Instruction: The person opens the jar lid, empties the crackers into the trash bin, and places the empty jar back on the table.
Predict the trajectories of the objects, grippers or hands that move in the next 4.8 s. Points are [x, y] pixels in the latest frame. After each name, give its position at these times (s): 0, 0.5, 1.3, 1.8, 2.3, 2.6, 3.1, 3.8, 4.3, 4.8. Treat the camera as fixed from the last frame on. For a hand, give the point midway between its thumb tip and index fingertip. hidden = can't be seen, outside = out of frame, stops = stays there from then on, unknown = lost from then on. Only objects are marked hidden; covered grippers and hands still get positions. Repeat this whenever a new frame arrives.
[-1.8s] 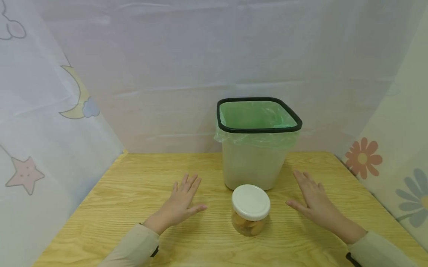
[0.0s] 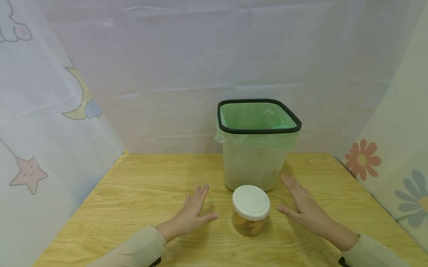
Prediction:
left hand: [217, 201] [219, 204] [225, 204] [230, 206] unknown
right hand: [283, 192] [279, 194] [274, 198] [270, 197] [267, 197] [265, 199] [265, 200] [260, 201] [256, 201] [254, 202]

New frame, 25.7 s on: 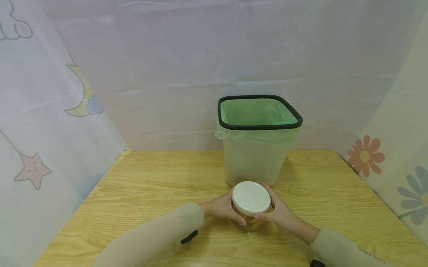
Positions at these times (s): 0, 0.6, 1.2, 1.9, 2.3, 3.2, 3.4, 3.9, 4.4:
white round jar lid: [251, 197] [251, 197] [251, 197] [251, 196] [251, 195] [257, 191] [259, 190] [263, 189] [267, 190]
right hand: [263, 198] [265, 203] [263, 202] [261, 200] [262, 199] [268, 195] [271, 195] [275, 194] [279, 193]

